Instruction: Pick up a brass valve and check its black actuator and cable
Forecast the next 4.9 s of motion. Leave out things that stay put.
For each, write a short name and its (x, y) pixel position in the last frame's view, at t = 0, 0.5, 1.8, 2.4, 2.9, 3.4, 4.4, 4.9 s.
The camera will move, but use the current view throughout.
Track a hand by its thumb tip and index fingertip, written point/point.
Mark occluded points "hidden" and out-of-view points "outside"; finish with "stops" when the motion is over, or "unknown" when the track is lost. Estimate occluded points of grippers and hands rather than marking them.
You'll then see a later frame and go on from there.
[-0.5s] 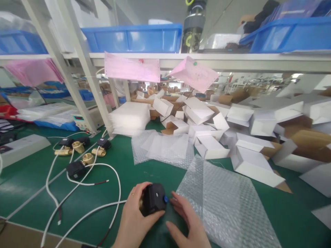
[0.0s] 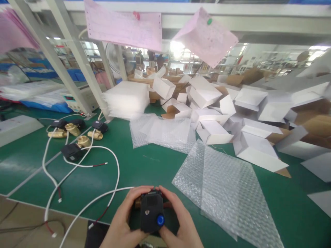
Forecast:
brass valve with black actuator and white cable: (152, 211) (151, 211) (153, 200) (157, 200) (160, 199) (167, 202) (172, 205) (168, 206)
left hand: (150, 220)/(147, 193) (148, 220)/(149, 192) (150, 217)/(147, 184) (155, 206)/(153, 186) (160, 202)/(155, 186) (158, 204)/(152, 187) (159, 206)/(162, 183) (158, 203)/(159, 190)
right hand: (159, 222)/(159, 190) (162, 222)/(159, 189) (167, 214)/(163, 198) (159, 208)/(162, 185) (163, 220)/(163, 189) (174, 203)/(154, 211) (171, 213)/(166, 245) unknown

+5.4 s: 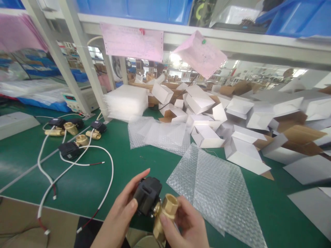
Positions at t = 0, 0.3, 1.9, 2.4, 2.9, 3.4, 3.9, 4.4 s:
brass valve with black actuator and white cable: (155, 205) (150, 215) (140, 205) (143, 202) (137, 196) (138, 193) (146, 197) (147, 197)
left hand: (135, 192)/(147, 173) (143, 189)/(147, 188) (129, 184)/(135, 185) (150, 191)/(144, 189) (142, 189)/(137, 185) (128, 179)/(132, 183) (144, 186)/(138, 190) (146, 188)/(139, 193)
right hand: (158, 212)/(164, 219) (156, 223)/(158, 223) unknown

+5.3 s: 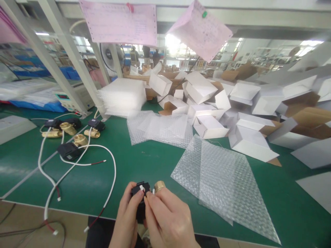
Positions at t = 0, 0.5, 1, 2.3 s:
brass valve with black actuator and white cable: (147, 198) (151, 198) (152, 198) (229, 199)
left hand: (143, 188)/(139, 187) (147, 187)/(142, 191) (150, 188)/(143, 193) (188, 186)/(196, 179)
right hand: (151, 199)/(141, 209) (159, 191)/(157, 197) (164, 188)/(160, 194) (250, 203)/(231, 193)

